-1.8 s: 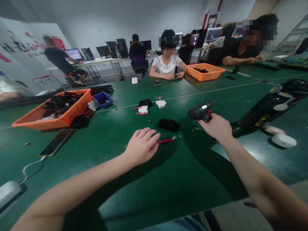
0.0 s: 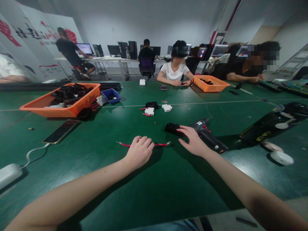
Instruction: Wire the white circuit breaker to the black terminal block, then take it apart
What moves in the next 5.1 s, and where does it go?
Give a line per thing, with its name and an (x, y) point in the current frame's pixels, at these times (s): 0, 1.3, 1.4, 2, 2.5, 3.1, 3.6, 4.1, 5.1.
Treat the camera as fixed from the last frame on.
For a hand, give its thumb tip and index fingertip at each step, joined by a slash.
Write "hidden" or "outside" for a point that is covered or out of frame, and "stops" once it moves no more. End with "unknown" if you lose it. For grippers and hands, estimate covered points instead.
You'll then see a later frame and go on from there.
black terminal block: (173, 129) (176, 131) (176, 131) (177, 130) (177, 131) (177, 131) (179, 133) (184, 135) (186, 145)
right hand: (181, 139)/(177, 130) (181, 138)/(179, 132) (181, 138)/(179, 132) (181, 138)/(181, 128) (182, 137)/(181, 129) (181, 139)/(179, 128) (181, 138)/(181, 127) (190, 129)/(185, 129) (186, 132)/(187, 134)

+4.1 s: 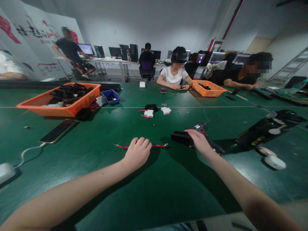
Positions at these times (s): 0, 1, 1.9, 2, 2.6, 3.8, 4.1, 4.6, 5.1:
black terminal block: (182, 138) (184, 147) (183, 149) (182, 148) (174, 150) stops
left hand: (149, 148)/(149, 147) (148, 148)/(149, 147) (148, 148)/(149, 147) (148, 148)/(150, 146) (149, 149)/(150, 146) (148, 149)/(155, 145) (148, 148)/(153, 145) (148, 149)/(151, 146) (148, 149)/(150, 146)
right hand: (188, 132)/(183, 132) (184, 135)/(185, 137) (179, 156)/(176, 143) (178, 155)/(175, 142) (172, 157)/(168, 142) (177, 149)/(174, 137) (194, 133)/(198, 127) (163, 126)/(161, 125) (161, 128)/(161, 128)

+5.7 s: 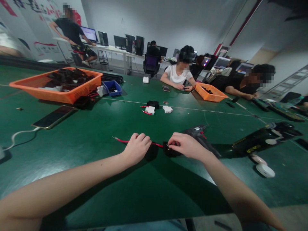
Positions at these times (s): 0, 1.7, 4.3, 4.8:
black cordless drill: (201, 138) (201, 136) hidden (211, 149)
right hand: (170, 146)/(170, 146) (194, 140)/(200, 142) unknown

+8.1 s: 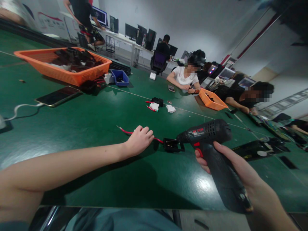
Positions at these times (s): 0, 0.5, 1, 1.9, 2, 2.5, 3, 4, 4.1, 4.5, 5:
black cordless drill: hidden (215, 152) (217, 134) (195, 135) (197, 141) stops
left hand: (151, 138)/(149, 139) (150, 139)/(149, 139) (150, 139)/(149, 139) (152, 139)/(154, 137) (153, 139)/(154, 137) (153, 139)/(154, 137) (152, 139)/(155, 136) (157, 164)/(149, 163) stops

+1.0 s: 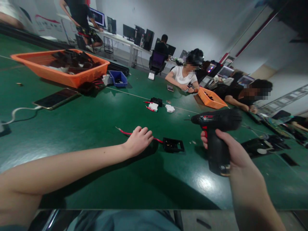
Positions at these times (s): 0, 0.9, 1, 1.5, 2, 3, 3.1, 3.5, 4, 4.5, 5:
black cordless drill: (217, 133) (195, 134) (197, 140) stops
left hand: (150, 139)/(149, 139) (152, 139)/(153, 137) (152, 139)/(154, 137) (152, 139)/(154, 137) (152, 139)/(154, 136) (157, 164)/(149, 163) stops
right hand: (211, 129)/(204, 133) (192, 137)/(199, 134) (192, 136)/(194, 129) (177, 150)/(174, 140) (175, 147)/(174, 136) (163, 175)/(174, 176) (161, 179)/(171, 178) (152, 191)/(164, 188) (153, 185)/(162, 186) (153, 181)/(165, 184) (154, 180)/(163, 183)

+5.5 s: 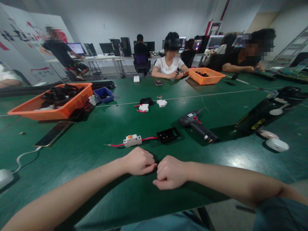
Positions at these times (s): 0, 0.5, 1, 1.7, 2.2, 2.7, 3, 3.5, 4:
right hand: (154, 183)/(167, 184) (157, 176)/(168, 182) (155, 178)/(165, 181) (154, 180)/(167, 181) (163, 182)/(167, 185) stops

